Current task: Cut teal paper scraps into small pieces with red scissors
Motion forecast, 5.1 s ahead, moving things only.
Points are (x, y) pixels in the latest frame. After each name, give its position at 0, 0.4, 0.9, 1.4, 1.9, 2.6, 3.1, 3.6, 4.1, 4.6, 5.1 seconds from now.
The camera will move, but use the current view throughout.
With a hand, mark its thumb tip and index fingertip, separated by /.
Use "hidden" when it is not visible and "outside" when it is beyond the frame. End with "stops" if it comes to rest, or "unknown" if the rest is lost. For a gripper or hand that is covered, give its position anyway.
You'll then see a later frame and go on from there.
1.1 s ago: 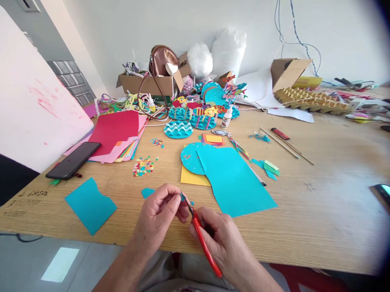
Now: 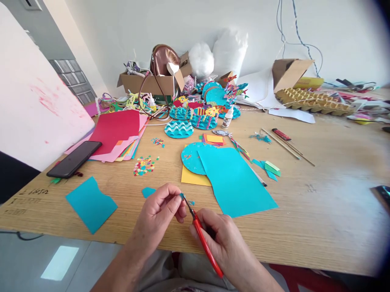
red-handled scissors: (201, 233) (202, 234) (203, 235) (202, 238) (209, 234) (217, 206) (205, 199) (211, 199) (208, 204) (212, 199) (206, 208)
tiny teal paper piece: (182, 196) (183, 199) (182, 200) (180, 201) (176, 197) (185, 199) (190, 204) (191, 201) (190, 204) (192, 199) (189, 200)
left hand: (183, 196)/(184, 204) (185, 199)/(185, 208) (181, 198)/(183, 206) (179, 197)/(180, 206) (174, 195)/(175, 200) (184, 196)/(185, 202) (187, 201)/(190, 212) (190, 200)/(189, 207) (189, 202)/(188, 211) (193, 200)/(191, 210) (189, 199)/(187, 209)
right hand: (192, 225)/(202, 239) (192, 225)/(203, 240) (194, 227)/(207, 243) (194, 229)/(205, 244) (193, 227)/(211, 247) (198, 211)/(203, 207) (194, 204)/(197, 201) (190, 203)/(198, 197) (195, 207)/(197, 204) (194, 199)/(201, 197) (191, 209)/(199, 209)

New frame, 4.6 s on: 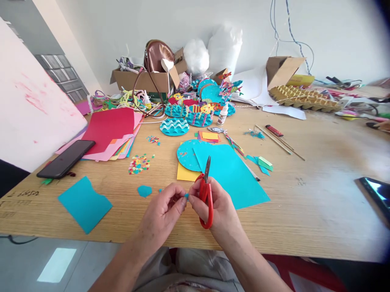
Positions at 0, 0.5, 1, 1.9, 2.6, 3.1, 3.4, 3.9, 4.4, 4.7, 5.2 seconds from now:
red-handled scissors: (206, 195) (200, 204) (206, 228) (205, 230) (205, 231) (206, 232) (206, 226) (203, 223) (203, 223) (204, 224) (206, 230)
tiny teal paper piece: (186, 195) (183, 197) (181, 195) (181, 198) (180, 202) (180, 201) (182, 194) (186, 189) (187, 189) (187, 191) (185, 197)
left hand: (187, 196)/(186, 205) (183, 196)/(182, 205) (180, 196)/(181, 203) (181, 199)/(181, 205) (179, 201)/(178, 209) (179, 200)/(177, 207) (183, 192)/(182, 199) (190, 189)/(189, 195) (190, 190)/(190, 197) (190, 192)/(191, 198) (186, 196)/(188, 203)
right hand: (188, 195)/(195, 193) (186, 204)/(193, 205) (195, 220)/(208, 231) (196, 221)/(212, 236) (196, 225)/(212, 239) (195, 226)/(212, 240) (193, 217)/(206, 234) (192, 213)/(204, 229) (193, 211)/(205, 229) (194, 213)/(208, 232) (197, 220)/(210, 236)

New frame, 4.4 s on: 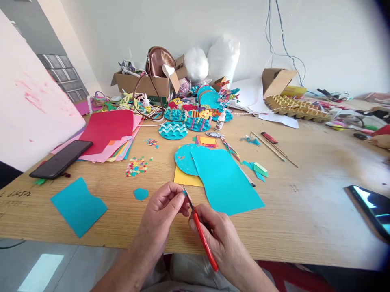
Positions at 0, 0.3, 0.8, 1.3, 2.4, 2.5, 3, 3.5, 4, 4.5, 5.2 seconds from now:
red-handled scissors: (199, 227) (200, 229) (202, 235) (203, 240) (203, 224) (202, 223) (202, 224) (200, 222) (211, 225) (221, 242) (224, 243)
tiny teal paper piece: (185, 193) (185, 195) (183, 200) (180, 207) hidden hidden hidden hidden hidden hidden hidden
left hand: (187, 193)/(187, 201) (187, 196)/(188, 202) (183, 200)/(185, 206) (181, 207)/(180, 212) (138, 169)/(135, 173) (136, 168)/(132, 173) (133, 168)/(130, 173) (150, 175)/(160, 179) (160, 187)/(169, 190) (155, 193)/(157, 196) (155, 196)/(157, 196)
right hand: (189, 215)/(201, 233) (191, 217)/(204, 236) (193, 225)/(206, 241) (196, 231)/(211, 247) (201, 218)/(205, 225) (201, 219)/(205, 226) (201, 218)/(204, 225) (200, 216)/(205, 222) (210, 219)/(215, 227) (221, 236)/(222, 239) (223, 237)/(224, 241)

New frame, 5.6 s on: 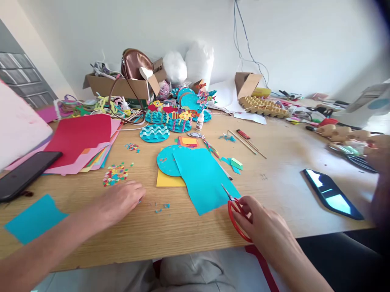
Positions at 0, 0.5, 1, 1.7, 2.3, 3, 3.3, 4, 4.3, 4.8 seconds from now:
red-handled scissors: (238, 213) (266, 210) stops
teal paper clippings: (163, 208) (163, 208) (163, 208) (167, 211) (171, 215) (169, 207) (169, 207) (165, 206) stops
left hand: (134, 197)/(136, 205) (151, 200)/(153, 210) (147, 199)/(150, 203) (128, 210)/(134, 210) (141, 220)/(148, 222) (142, 223)/(148, 226) (140, 224)/(146, 228) (109, 201)/(114, 198) (118, 205)/(126, 196) (119, 203)/(119, 205)
right hand: (233, 206)/(238, 211) (260, 203)/(267, 213) (258, 200)/(256, 204) (162, 210)/(150, 206) (178, 209)/(165, 206) (171, 212)/(166, 205) (170, 208)/(168, 208) (168, 201)/(167, 208) (167, 204)/(166, 209) (174, 207)/(169, 211)

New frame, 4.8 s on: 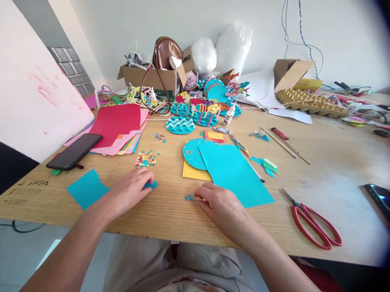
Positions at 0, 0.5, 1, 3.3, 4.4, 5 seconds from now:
red-handled scissors: (310, 219) (310, 219) (310, 219) hidden (192, 231) (189, 231)
rounded teal paper scrap: (151, 185) (149, 186) (147, 188) (168, 189) (163, 198) (161, 200)
left hand: (148, 186)/(149, 188) (147, 187)/(147, 190) (147, 187)/(147, 190) (168, 189)/(165, 198) (167, 196)/(170, 203) (165, 199)/(169, 207)
right hand: (200, 199)/(195, 202) (189, 203)/(189, 208) (181, 204)/(181, 209) unknown

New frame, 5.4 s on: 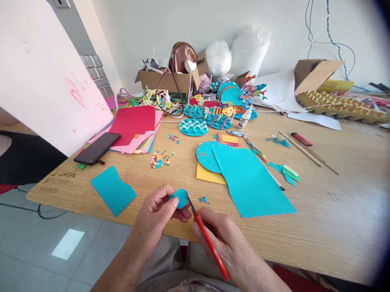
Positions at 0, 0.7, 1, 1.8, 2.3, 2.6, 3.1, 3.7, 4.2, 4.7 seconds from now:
red-handled scissors: (204, 232) (199, 231) (199, 228) (218, 220) (219, 224) (231, 219) (244, 221) (219, 202) (195, 203) (188, 211)
rounded teal paper scrap: (180, 199) (177, 199) (178, 196) (173, 209) (173, 209) (173, 209) (173, 209) (172, 200) (171, 201) (170, 226)
left hand: (182, 199)/(185, 207) (179, 198)/(181, 207) (176, 192)/(180, 188) (177, 198)/(180, 201) (183, 201)/(182, 210) (188, 195)/(188, 203) (187, 190)/(192, 194) (169, 203)/(173, 198) (166, 209)/(171, 198) (160, 235)/(172, 228)
right hand: (191, 220)/(199, 238) (188, 218)/(197, 238) (191, 217)/(199, 234) (210, 207)/(218, 224) (212, 211)/(219, 228) (220, 206)/(229, 226) (231, 208)/(243, 229) (218, 199)/(218, 201) (187, 210)/(184, 205) (185, 217)/(183, 216)

